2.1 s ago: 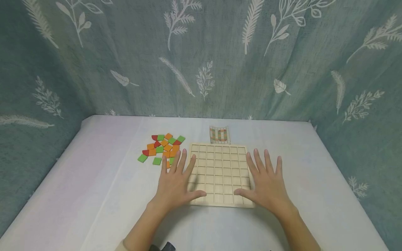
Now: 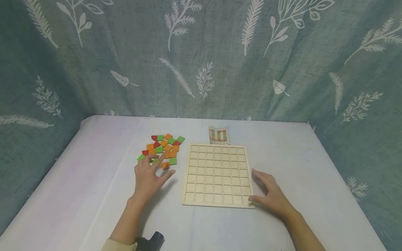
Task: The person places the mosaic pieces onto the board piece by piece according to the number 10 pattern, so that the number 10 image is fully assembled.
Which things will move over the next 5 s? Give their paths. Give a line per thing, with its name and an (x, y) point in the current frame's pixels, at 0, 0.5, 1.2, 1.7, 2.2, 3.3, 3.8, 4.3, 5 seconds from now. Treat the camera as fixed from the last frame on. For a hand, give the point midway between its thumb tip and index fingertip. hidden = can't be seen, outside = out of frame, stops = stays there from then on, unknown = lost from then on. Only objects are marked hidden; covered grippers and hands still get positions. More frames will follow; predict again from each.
orange square tile: (165, 165) (166, 166) (170, 169) (178, 167) (188, 163) (195, 155) stops
left hand: (165, 162) (161, 164) (165, 169) (173, 167) (183, 163) (190, 154) (189, 153) (177, 156) (171, 161)

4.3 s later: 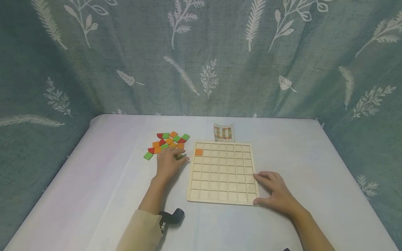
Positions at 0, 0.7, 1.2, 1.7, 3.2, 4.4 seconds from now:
green square tile: (179, 157) (181, 159) (188, 156) (201, 155) (207, 152) (207, 152)
left hand: (182, 154) (176, 159) (182, 156) (195, 156) (194, 153) (174, 152)

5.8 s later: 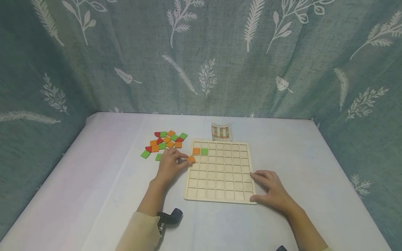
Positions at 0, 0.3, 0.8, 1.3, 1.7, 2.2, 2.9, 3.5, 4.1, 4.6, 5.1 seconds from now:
orange square tile: (191, 160) (196, 159) (201, 159) stops
green square tile: (159, 158) (159, 158) (159, 158) (159, 158) (159, 158) (159, 158) (159, 157) (162, 159) (169, 161) (177, 160) (188, 162)
left hand: (185, 160) (190, 160) (195, 159) (198, 157) (197, 157) (186, 157) (159, 156) (156, 161) (163, 162) (171, 162) (181, 164)

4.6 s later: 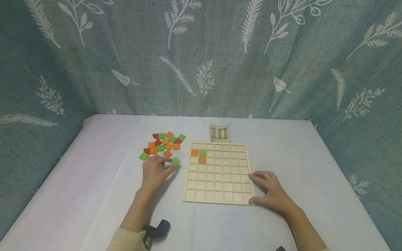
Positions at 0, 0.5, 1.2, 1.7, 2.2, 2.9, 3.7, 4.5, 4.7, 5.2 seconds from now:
green square tile: (175, 162) (186, 164) (197, 167) (201, 168) stops
orange square tile: (167, 154) (167, 154) (167, 154) (167, 154) (167, 154) (167, 154) (172, 157) (185, 165) (189, 168) (195, 175)
left hand: (169, 163) (179, 165) (191, 168) (195, 167) (194, 164) (170, 153) (166, 157) (180, 165) (183, 168) (189, 175)

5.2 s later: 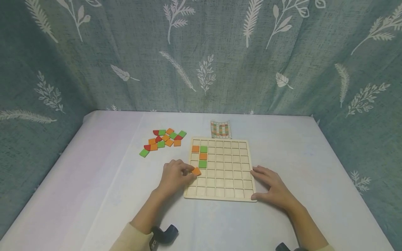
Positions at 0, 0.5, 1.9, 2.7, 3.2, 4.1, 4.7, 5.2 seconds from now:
green square tile: (161, 144) (161, 144) (161, 144) (162, 144) (164, 149) (170, 166) (189, 175) (199, 182)
left hand: (190, 172) (195, 173) (180, 153) (157, 144) (160, 148) (167, 165) (186, 176) (196, 182)

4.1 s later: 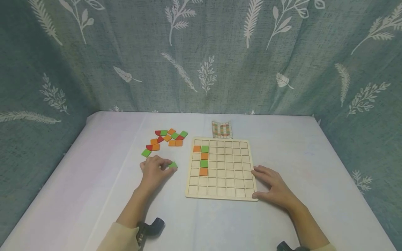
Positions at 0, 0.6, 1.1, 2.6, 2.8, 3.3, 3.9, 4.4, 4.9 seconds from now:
green square tile: (172, 165) (191, 174) (200, 181) stops
orange square tile: (172, 143) (172, 143) (172, 143) (172, 143) (172, 143) (172, 143) (175, 152) (179, 167) (185, 174)
left hand: (169, 165) (187, 176) (197, 182) (183, 157) (177, 152) (171, 144) (170, 152) (175, 167) (181, 175)

